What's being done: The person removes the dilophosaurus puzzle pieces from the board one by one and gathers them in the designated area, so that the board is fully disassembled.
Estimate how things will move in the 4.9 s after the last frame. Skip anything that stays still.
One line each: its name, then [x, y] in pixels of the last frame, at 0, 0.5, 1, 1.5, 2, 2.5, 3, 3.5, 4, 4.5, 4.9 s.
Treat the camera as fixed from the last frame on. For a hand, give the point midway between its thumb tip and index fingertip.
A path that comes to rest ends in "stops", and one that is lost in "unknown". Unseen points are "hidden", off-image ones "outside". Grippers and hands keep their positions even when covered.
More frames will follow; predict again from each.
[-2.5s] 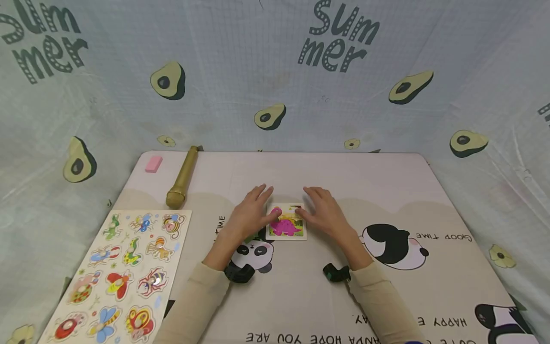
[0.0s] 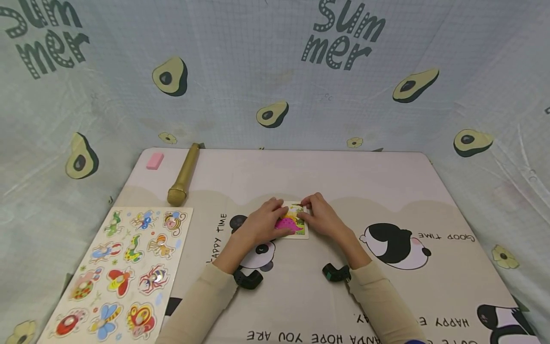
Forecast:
cream and green puzzle piece: [298, 206] [297, 207] [297, 207] [297, 207] [297, 206] [309, 199] [330, 193] [345, 190] [354, 192] stops
right hand: [297, 210] [297, 208] [297, 207] [297, 207] [297, 205] [310, 197] [330, 189] [347, 188] [356, 189] [354, 193] [352, 193]

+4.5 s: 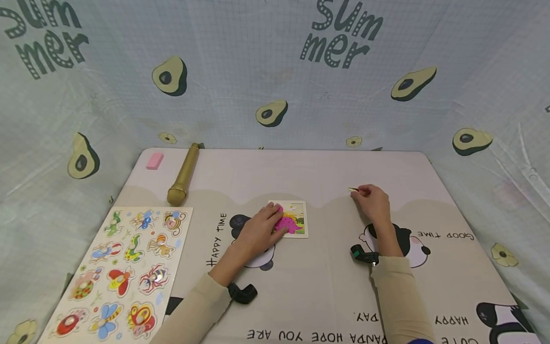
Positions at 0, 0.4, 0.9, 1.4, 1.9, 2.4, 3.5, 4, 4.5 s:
right hand: [353, 192] [352, 192] [354, 189] [340, 187] [320, 192] [307, 196] [290, 208] stops

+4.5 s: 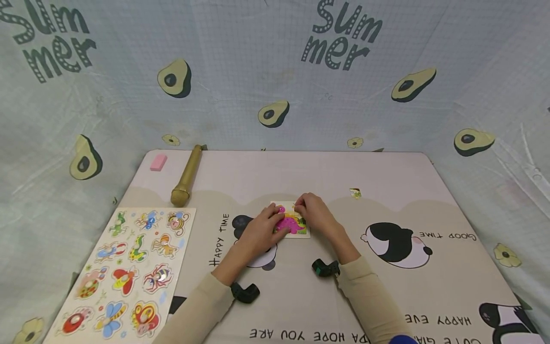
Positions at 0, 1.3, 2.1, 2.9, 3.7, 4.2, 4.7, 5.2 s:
cream puzzle piece with pink tab: [289, 207] [289, 205] [311, 196] [331, 195] [338, 195] stops
right hand: [293, 208] [293, 202] [314, 192] [336, 192] [344, 193] [339, 196] stops

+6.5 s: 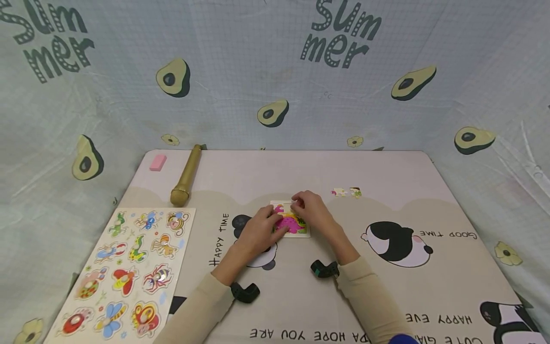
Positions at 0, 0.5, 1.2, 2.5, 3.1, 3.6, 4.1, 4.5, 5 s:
pink dinosaur head puzzle piece: [278, 207] [278, 207] [278, 208] [279, 208] [279, 207] [279, 207] [291, 201] [302, 195] [315, 192]
right hand: [288, 204] [283, 209] [279, 212] [280, 209] [279, 208] [278, 207] [287, 199] [301, 193] [315, 189]

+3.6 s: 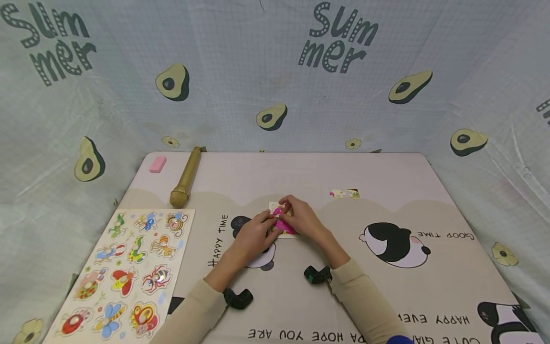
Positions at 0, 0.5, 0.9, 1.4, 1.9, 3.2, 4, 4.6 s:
pink dinosaur head puzzle piece: [278, 208] [290, 203] [301, 197] [314, 193] [323, 195] stops
right hand: [277, 209] [286, 200] [299, 195] [313, 191] [322, 192] [318, 197] [318, 195] [310, 196]

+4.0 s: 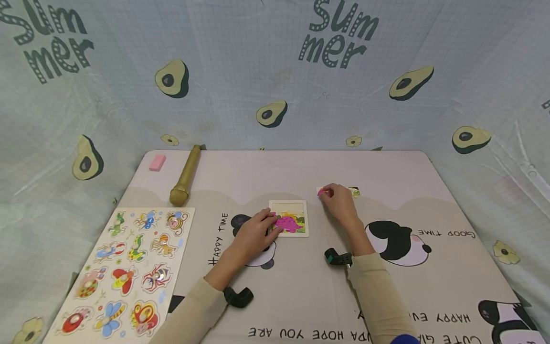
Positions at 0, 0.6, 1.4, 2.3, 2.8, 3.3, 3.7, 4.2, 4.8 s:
left hand: [276, 224] [277, 224] [278, 224] [280, 225] [280, 225] [281, 225] [285, 230] [292, 237] [295, 238]
right hand: [318, 193] [310, 194] [299, 209] [296, 217] [297, 217] [297, 216] [297, 213] stops

